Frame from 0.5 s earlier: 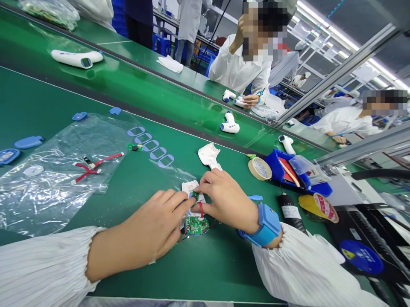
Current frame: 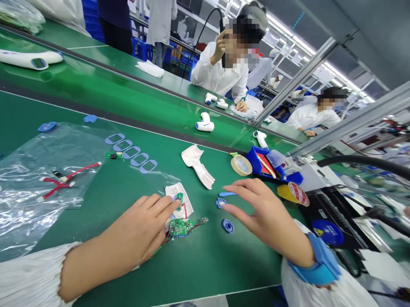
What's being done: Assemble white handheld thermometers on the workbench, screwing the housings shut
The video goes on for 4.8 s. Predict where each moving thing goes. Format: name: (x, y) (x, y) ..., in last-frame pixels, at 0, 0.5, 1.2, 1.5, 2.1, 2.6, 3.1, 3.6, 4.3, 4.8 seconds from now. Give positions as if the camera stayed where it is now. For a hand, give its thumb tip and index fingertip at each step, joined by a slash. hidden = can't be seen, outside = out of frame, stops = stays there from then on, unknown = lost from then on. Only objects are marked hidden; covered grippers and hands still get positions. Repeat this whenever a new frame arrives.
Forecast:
black electric screwdriver: (278, 222) (287, 232) (406, 234) (318, 158) (308, 155) (319, 195) (284, 211) (287, 202) (266, 190) (260, 187)
white thermometer housing half with blue trigger: (176, 209) (174, 208) (175, 209) (176, 209) (176, 208) (174, 213) (169, 215) stops
left hand: (166, 221)/(183, 206) (165, 218)/(183, 204) (165, 217)/(185, 203) (163, 217)/(186, 203) (164, 218)/(187, 203) (174, 221)/(184, 205) (177, 222)/(183, 207) (174, 218)/(183, 206) stops
right hand: (227, 206)/(224, 190) (311, 234)/(273, 218) (339, 205)/(371, 195) (317, 143)/(321, 148) (300, 142)/(304, 147) (322, 177)/(316, 176) (280, 192)/(274, 185) (273, 185)/(278, 178) (239, 180)/(251, 172) (232, 178)/(244, 170)

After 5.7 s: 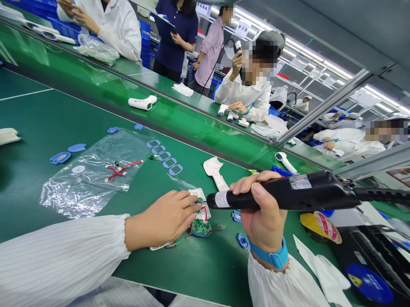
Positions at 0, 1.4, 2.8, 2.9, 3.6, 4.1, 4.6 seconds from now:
black electric screwdriver: (279, 194) (243, 168) (287, 192) (285, 191) (253, 181) (248, 182) (274, 220)
white thermometer housing half with blue trigger: (192, 213) (193, 214) (190, 215) (190, 215) (190, 214) (190, 215) (190, 226)
left hand: (195, 216)/(203, 209) (196, 216)/(203, 208) (198, 220)/(202, 209) (198, 221)/(202, 208) (199, 220)/(201, 207) (199, 220)/(202, 208) (189, 211)/(194, 208)
right hand: (253, 184)/(266, 180) (220, 166)/(225, 164) (256, 184)/(265, 177) (252, 184)/(261, 177) (221, 180)/(229, 179) (224, 180)/(231, 180) unknown

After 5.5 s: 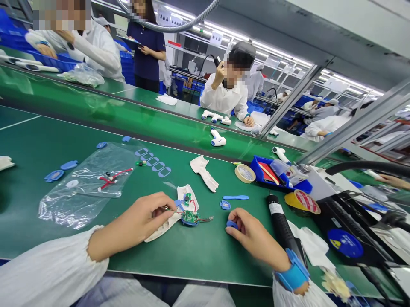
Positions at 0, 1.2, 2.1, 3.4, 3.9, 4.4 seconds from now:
white thermometer housing half with blue trigger: (176, 213) (165, 209) (165, 209) (197, 220) (200, 218) (200, 217)
blue oval sensor cap: (232, 225) (176, 174) (177, 180) (202, 182) (188, 199) (187, 200)
green circuit board with blue display frame: (190, 218) (190, 217) hidden (213, 215) hidden hidden
left hand: (174, 212)/(176, 215) (181, 175)/(180, 181) (175, 184)/(180, 181) (189, 206)/(198, 194) (193, 211)/(197, 197) (192, 213)/(196, 196)
right hand: (229, 225)/(229, 225) (177, 190)/(177, 204) (183, 187)/(181, 197) (205, 184)/(203, 193) (197, 201)/(191, 200) (197, 201)/(194, 201)

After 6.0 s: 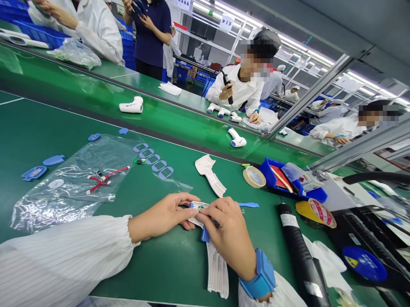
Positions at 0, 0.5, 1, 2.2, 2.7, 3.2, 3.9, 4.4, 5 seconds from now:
white thermometer housing half with blue trigger: (213, 241) (216, 239) (213, 232) (201, 215) (189, 209) (183, 211) (176, 215) (180, 215) (177, 219)
blue oval sensor cap: (193, 206) (194, 205) (190, 206) (171, 230) hidden hidden (166, 226) stops
green circuit board with blue display frame: (215, 223) (216, 219) (222, 212) (210, 202) hidden hidden hidden (202, 205) (205, 203)
left hand: (202, 209)/(201, 202) (202, 207)/(202, 200) (199, 198)/(199, 197) (204, 200)/(207, 194) (202, 205)/(207, 195) unknown
right hand: (201, 212)/(198, 214) (205, 211)/(203, 208) (234, 213)/(234, 201) (228, 219)/(227, 215) (191, 225)/(184, 217) (187, 204)/(182, 208) (176, 216)/(172, 215) (179, 225)/(174, 226) (171, 220)/(170, 217)

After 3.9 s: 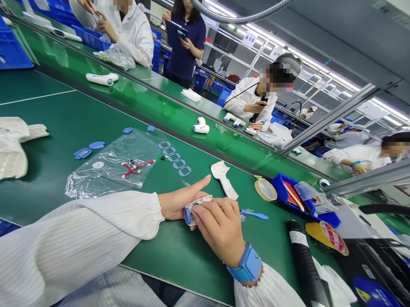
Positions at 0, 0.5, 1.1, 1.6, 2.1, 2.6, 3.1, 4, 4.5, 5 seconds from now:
white thermometer housing half with blue trigger: (202, 207) (205, 209) (201, 212) (214, 212) (215, 212) (214, 206) (216, 211) (217, 210) (217, 208) (214, 205)
green circuit board with blue display frame: hidden (222, 204) (225, 203) (227, 201) (225, 202) (220, 202) (220, 202) (218, 201) (219, 202) (212, 192)
left hand: (212, 176)/(216, 207) (212, 177)/(218, 207) (212, 179)/(211, 210) (223, 192)/(223, 198) (220, 187)/(223, 195) (226, 208)/(227, 199) (225, 199)/(224, 201) (225, 202)/(221, 196) (226, 206)/(222, 202) (221, 190)/(216, 195)
right hand: (197, 210)/(194, 209) (200, 218)/(195, 219) (191, 213)/(189, 211) (261, 206)/(256, 196) (231, 208)/(227, 198) (229, 214)/(225, 200) (225, 215)/(226, 200) (225, 226)/(225, 213) (223, 209)/(218, 203) (231, 219)/(229, 219)

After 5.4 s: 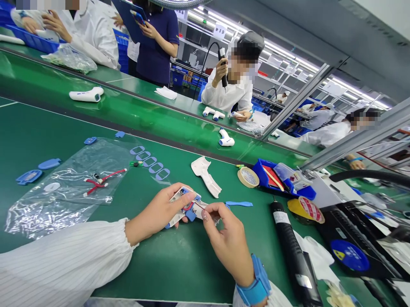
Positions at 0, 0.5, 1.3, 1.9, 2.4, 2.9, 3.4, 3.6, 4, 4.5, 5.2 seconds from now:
left hand: (197, 193)/(195, 195) (195, 191)/(194, 191) (195, 191)/(195, 191) (196, 194)/(196, 192) (198, 202)/(196, 196) (197, 192)/(195, 193) (196, 193)/(195, 193) (196, 192)/(195, 190) (195, 190)/(194, 188) (197, 192)/(196, 190) (198, 198)/(196, 194)
right hand: (206, 211)/(204, 216) (211, 212)/(206, 211) (212, 210)/(210, 211) (212, 208)/(210, 210) (204, 219)/(206, 212) (205, 218)/(203, 209) (209, 207)/(203, 205) (212, 204)/(209, 199) (210, 211)/(208, 213) (207, 211)/(206, 213) (205, 213)/(208, 201)

